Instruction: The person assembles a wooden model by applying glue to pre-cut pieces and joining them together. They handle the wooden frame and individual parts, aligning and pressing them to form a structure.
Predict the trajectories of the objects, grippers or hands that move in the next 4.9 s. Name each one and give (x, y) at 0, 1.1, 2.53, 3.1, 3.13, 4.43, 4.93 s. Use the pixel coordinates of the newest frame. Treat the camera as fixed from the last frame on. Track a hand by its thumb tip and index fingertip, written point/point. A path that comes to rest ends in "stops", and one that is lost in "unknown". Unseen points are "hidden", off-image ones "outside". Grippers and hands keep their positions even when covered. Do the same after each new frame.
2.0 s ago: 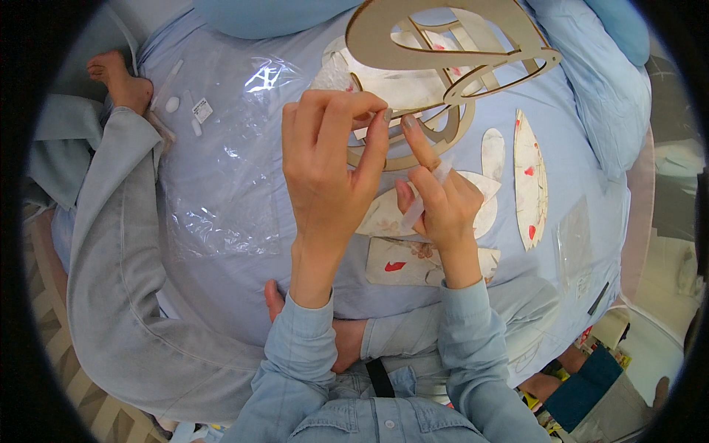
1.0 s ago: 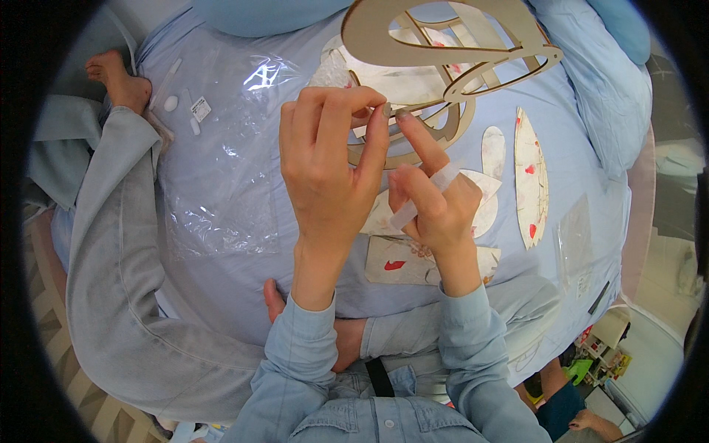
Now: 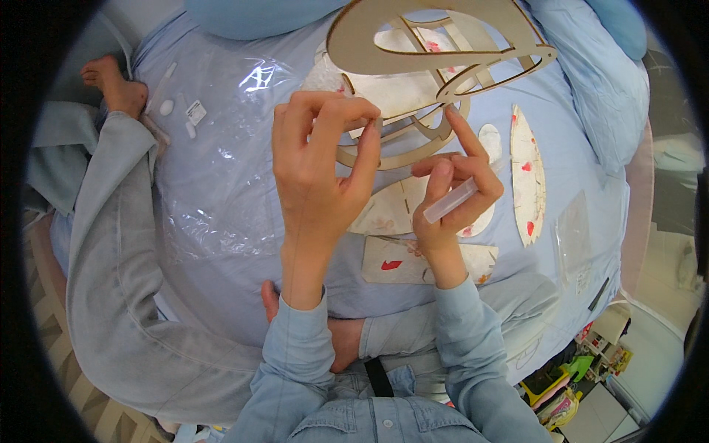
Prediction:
wooden rabbit lantern frame: (423, 73) (430, 73) (416, 60) (416, 60) (418, 60) (415, 61) (425, 60)
left hand: (366, 126)/(371, 113) (377, 126)/(382, 116) (381, 128)/(396, 117) (399, 129)/(411, 111) (399, 129)/(410, 111) (355, 157)/(372, 123) (358, 135)/(343, 108)
right hand: (435, 158)/(453, 157) (399, 175)/(415, 169) (404, 176)/(422, 184) (424, 156)/(451, 150) (425, 156)/(455, 149) (415, 167)/(415, 172) (417, 163)/(423, 159)

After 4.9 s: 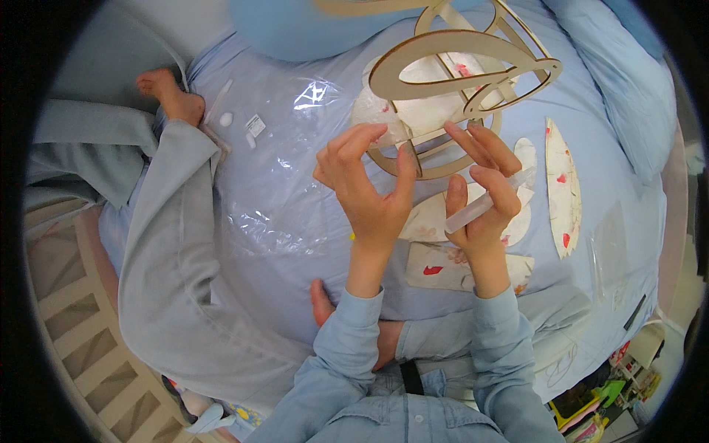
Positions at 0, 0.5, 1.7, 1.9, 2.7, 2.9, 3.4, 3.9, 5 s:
wooden rabbit lantern frame: (454, 84) (454, 78) (455, 85) (451, 83) (446, 83) (446, 83) (437, 79) (478, 112) (477, 98)
translucent glue tube: (485, 203) (475, 201) (459, 211) (455, 207) (554, 165) (553, 160) (560, 158) (556, 153) (551, 171)
left hand: (402, 151)/(388, 128) (403, 143)/(388, 123) (401, 167)/(414, 142) (400, 166)/(411, 139) (420, 163)/(444, 130) (431, 162)/(450, 131) (478, 142)/(460, 124) (417, 155)/(416, 138) (463, 141)/(425, 91)
right hand: (451, 175)/(457, 172) (441, 174)/(446, 176) (432, 181)/(434, 179) (430, 182)/(437, 172) (545, 144)/(550, 133) (548, 140)/(546, 131) (556, 141)/(551, 132) (552, 136)/(548, 131) (546, 151)/(533, 144)

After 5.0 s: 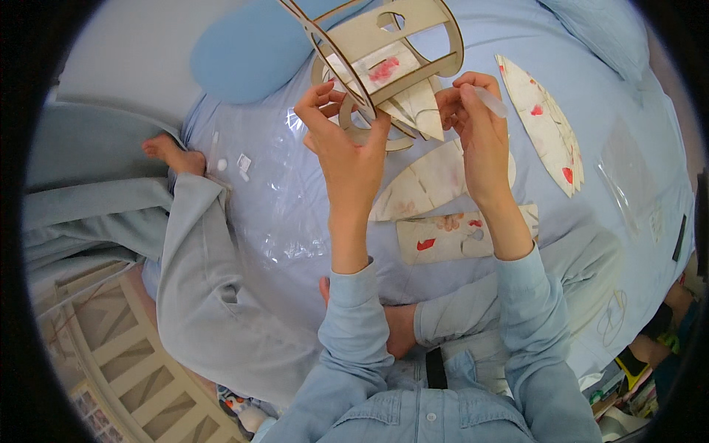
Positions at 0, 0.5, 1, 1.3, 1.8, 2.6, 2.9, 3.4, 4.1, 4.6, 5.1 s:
wooden rabbit lantern frame: (382, 69) (350, 66) (337, 84) (341, 83) (359, 80) (359, 80) (362, 84) (364, 85) (361, 91) stops
translucent glue tube: (489, 101) (496, 76) (454, 69) (450, 71) (460, 68) (468, 72) (463, 65) (453, 52) (453, 60) (453, 62) (452, 65)
left hand: (388, 111)/(333, 85) (346, 91)/(302, 80) (337, 111)/(293, 99) (342, 106)/(295, 95) (358, 106)/(305, 92) (354, 104)/(310, 95) (355, 107)/(311, 98) (357, 111)/(313, 101) (354, 113)/(302, 102) stops
right hand: (470, 83)/(457, 83) (479, 62)/(452, 60) (436, 67)/(424, 57) (425, 72)/(415, 59) (433, 77)/(425, 64) (451, 83)/(443, 72) (443, 70)/(432, 69) (429, 54)/(429, 59) (415, 68)/(416, 73) stops

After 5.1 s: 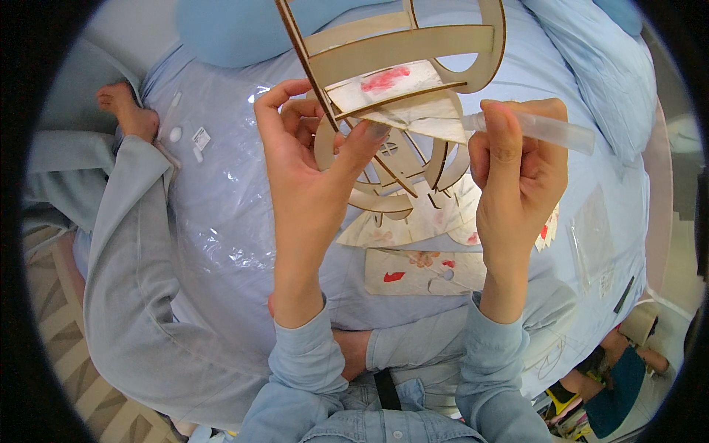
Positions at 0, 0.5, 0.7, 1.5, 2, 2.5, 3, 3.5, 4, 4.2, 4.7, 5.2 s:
wooden rabbit lantern frame: (392, 94) (394, 95) (391, 93) (386, 82) (382, 77) (380, 74) (376, 70) (361, 74) (350, 78) stops
translucent glue tube: (534, 127) (535, 127) (533, 128) (524, 134) (520, 139) (511, 143) (554, 147) (555, 144) (541, 148) (527, 140) (534, 162) (526, 158)
left hand: (381, 122)/(311, 83) (370, 115)/(315, 79) (362, 111)/(315, 79) (371, 98)/(308, 76) (373, 91)/(308, 74) (352, 79)/(310, 67) (368, 80)/(306, 70) (349, 98)/(296, 79) (332, 105)/(288, 84) (328, 110)/(284, 84) (324, 112)/(282, 89) (334, 114)/(286, 85)
right hand: (494, 111)/(481, 115) (500, 106)/(483, 109) (487, 111)/(482, 121) (479, 122)/(476, 123) (474, 129)/(468, 122) (460, 133)/(459, 129) (550, 136)/(541, 118) (535, 134)/(538, 112) (527, 134)/(519, 108) (510, 134)/(506, 113) (501, 147)/(514, 136) (490, 144)/(502, 136)

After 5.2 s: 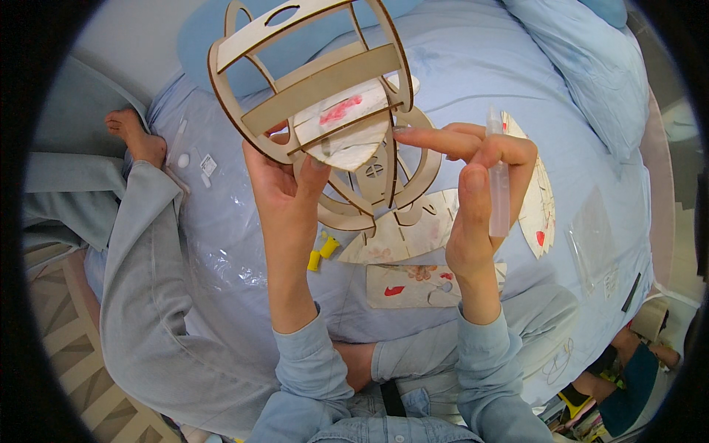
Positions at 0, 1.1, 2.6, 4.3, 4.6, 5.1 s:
wooden rabbit lantern frame: (338, 113) (349, 116) (382, 102) (421, 98) (429, 104) (429, 106)
translucent glue tube: (497, 175) (495, 168) (450, 212) (508, 165) (516, 160) (521, 164)
left hand: (325, 146)/(283, 118) (338, 147)/(289, 123) (354, 133)/(322, 109) (395, 125)/(364, 93) (422, 129)/(381, 99) (424, 130)/(381, 98)
right hand: (461, 166)/(475, 156) (481, 150)/(477, 146) (385, 203)/(409, 190) (455, 159)/(478, 138) (470, 151)/(481, 140) (476, 147)/(481, 132)

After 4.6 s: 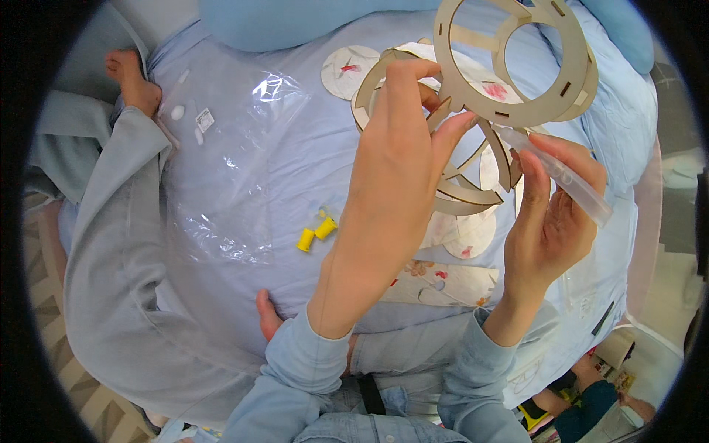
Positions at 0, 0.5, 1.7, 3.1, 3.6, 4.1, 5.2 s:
wooden rabbit lantern frame: (482, 97) (482, 100) (480, 99) (478, 100) (475, 99) (466, 91) (464, 85)
translucent glue tube: (557, 173) (560, 178) (557, 181) (543, 188) stops
left hand: (468, 121)/(435, 80) (469, 122)/(434, 79) (463, 120)/(430, 78) (453, 119)/(427, 73) (450, 117)/(423, 73) (433, 105)/(409, 65) (417, 93)/(395, 61)

